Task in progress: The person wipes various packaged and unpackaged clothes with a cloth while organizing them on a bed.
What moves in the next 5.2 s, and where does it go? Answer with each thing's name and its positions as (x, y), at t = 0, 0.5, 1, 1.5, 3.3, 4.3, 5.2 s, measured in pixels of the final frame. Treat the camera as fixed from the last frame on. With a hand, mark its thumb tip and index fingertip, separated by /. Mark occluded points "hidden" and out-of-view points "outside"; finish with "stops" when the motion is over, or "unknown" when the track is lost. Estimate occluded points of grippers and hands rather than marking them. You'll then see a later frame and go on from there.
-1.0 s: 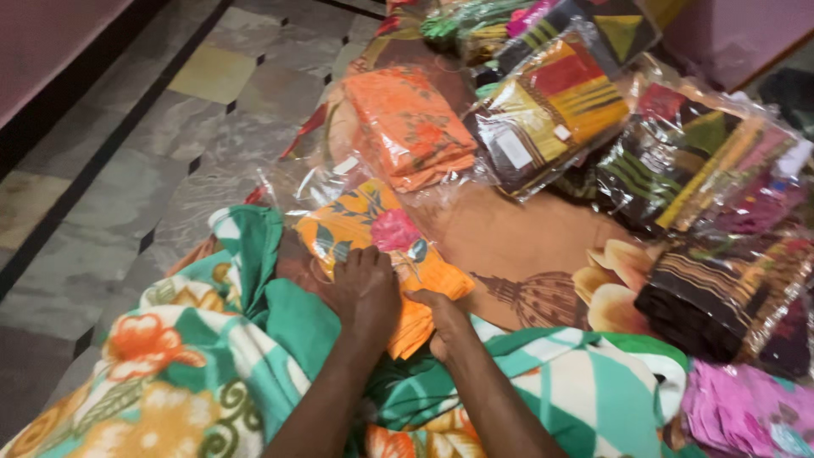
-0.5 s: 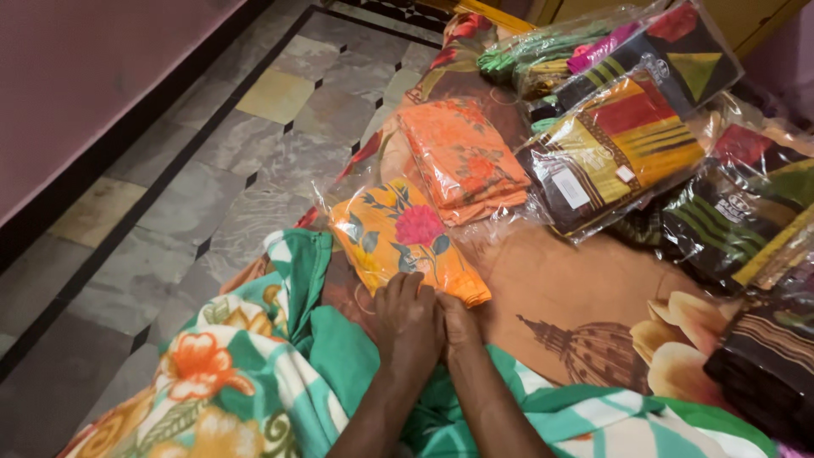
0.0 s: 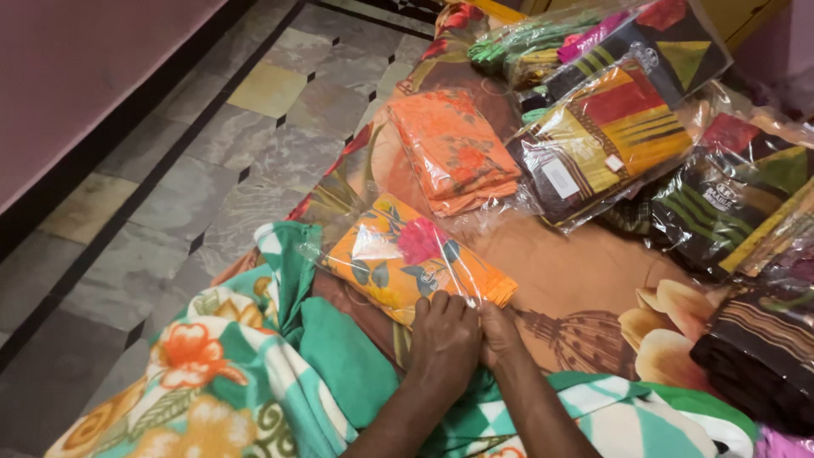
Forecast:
yellow-orange floral garment in clear plastic bag: (410, 265) (409, 260) (406, 269) (418, 268) (461, 282) (462, 275) (462, 275)
green and white wiping cloth: (702, 417) (702, 417) (702, 417) (702, 417) outside (491, 258) (482, 303)
left hand: (475, 327)/(474, 315) (483, 331)/(480, 323) (489, 336)/(465, 293) (504, 333)/(488, 306) (415, 285)/(401, 245) (418, 280)/(413, 236) (407, 288)/(408, 242)
right hand: (468, 297)/(457, 291) (464, 296)/(445, 289) (475, 301)/(476, 304) (515, 293)/(513, 298) (686, 397)/(705, 397) (438, 294)/(435, 258) (428, 325)/(419, 291)

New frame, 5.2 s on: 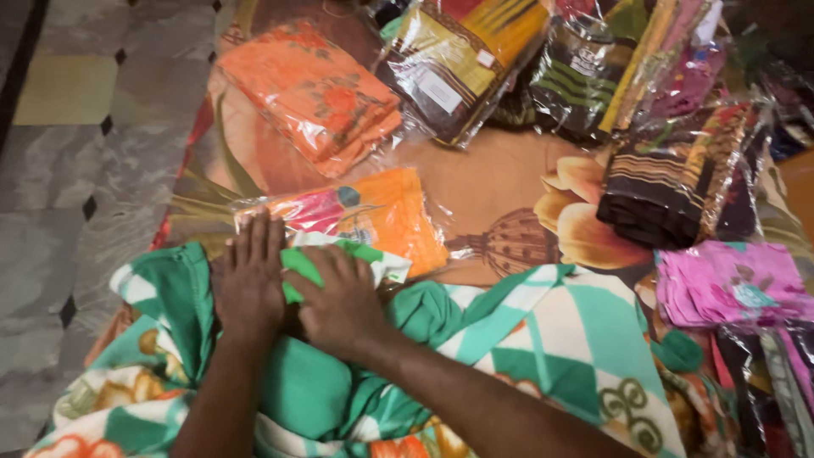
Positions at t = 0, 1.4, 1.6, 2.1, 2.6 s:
green and white wiping cloth: (341, 265) (342, 280) (369, 259) (326, 222) (313, 251)
right hand: (324, 296)/(301, 266) (318, 297)/(301, 271) (348, 300)/(326, 267) (323, 240)/(304, 215) (315, 283)/(290, 258)

